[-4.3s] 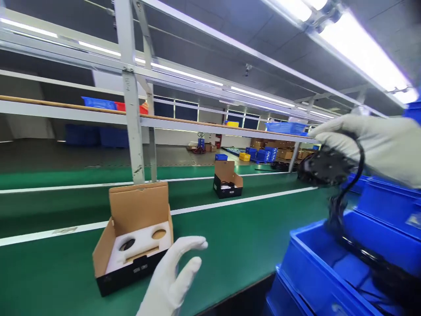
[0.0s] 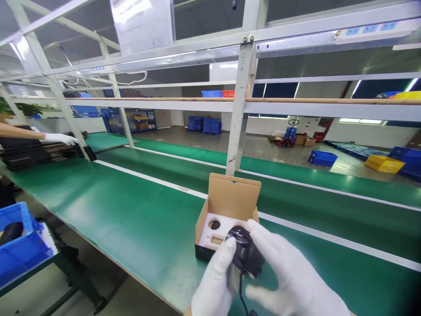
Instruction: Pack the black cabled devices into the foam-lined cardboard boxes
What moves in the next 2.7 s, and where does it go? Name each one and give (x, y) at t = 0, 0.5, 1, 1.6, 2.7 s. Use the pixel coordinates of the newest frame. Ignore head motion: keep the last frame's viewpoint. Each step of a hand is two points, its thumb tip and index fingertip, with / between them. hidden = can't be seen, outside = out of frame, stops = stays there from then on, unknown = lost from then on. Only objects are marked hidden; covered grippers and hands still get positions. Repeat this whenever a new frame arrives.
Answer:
black round device with cable: (243, 250) (251, 183) (235, 226) (223, 220) (233, 227)
left hand: (230, 238)/(246, 229) (215, 291)/(213, 307) (170, 270)/(171, 259) (216, 202)/(215, 203) (222, 217)/(226, 213)
right hand: (264, 273)/(249, 229) (251, 190)/(244, 175) (243, 234)/(239, 228) (223, 215)/(216, 197) (235, 218)/(234, 203)

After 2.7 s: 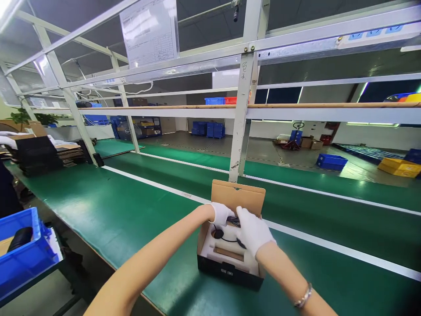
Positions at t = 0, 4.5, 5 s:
black round device with cable: (238, 237) (412, 222) (412, 222)
black round device with cable: hidden (334, 276) (324, 296)
left hand: (226, 226)/(230, 222) (300, 252)/(343, 263) (296, 275)/(338, 297)
right hand: (240, 227)/(238, 211) (384, 276)/(415, 312) unknown

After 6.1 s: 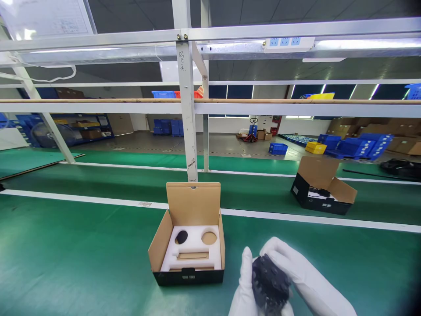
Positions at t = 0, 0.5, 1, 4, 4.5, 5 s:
black round device with cable: (270, 283) (263, 279) (260, 276) (203, 235) (189, 244) (198, 241)
left hand: (242, 244)/(290, 296) (238, 245)/(284, 285) (234, 249)/(279, 280) unknown
right hand: (263, 247)/(269, 267) (262, 244)/(262, 264) (264, 242)/(257, 258) (210, 239)/(207, 235) (189, 215)/(187, 207) (184, 208)/(180, 202)

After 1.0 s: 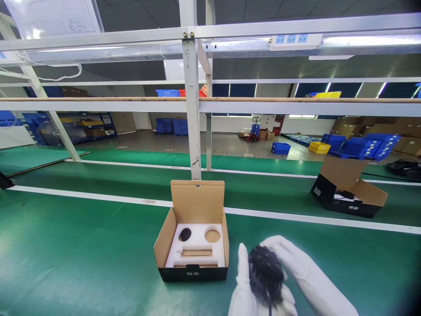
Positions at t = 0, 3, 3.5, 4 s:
black round device with cable: (266, 274) (207, 232) (195, 240) (203, 238)
right hand: (269, 240)/(262, 256) (213, 237)/(210, 233) (193, 212)/(191, 205) (189, 206)/(185, 199)

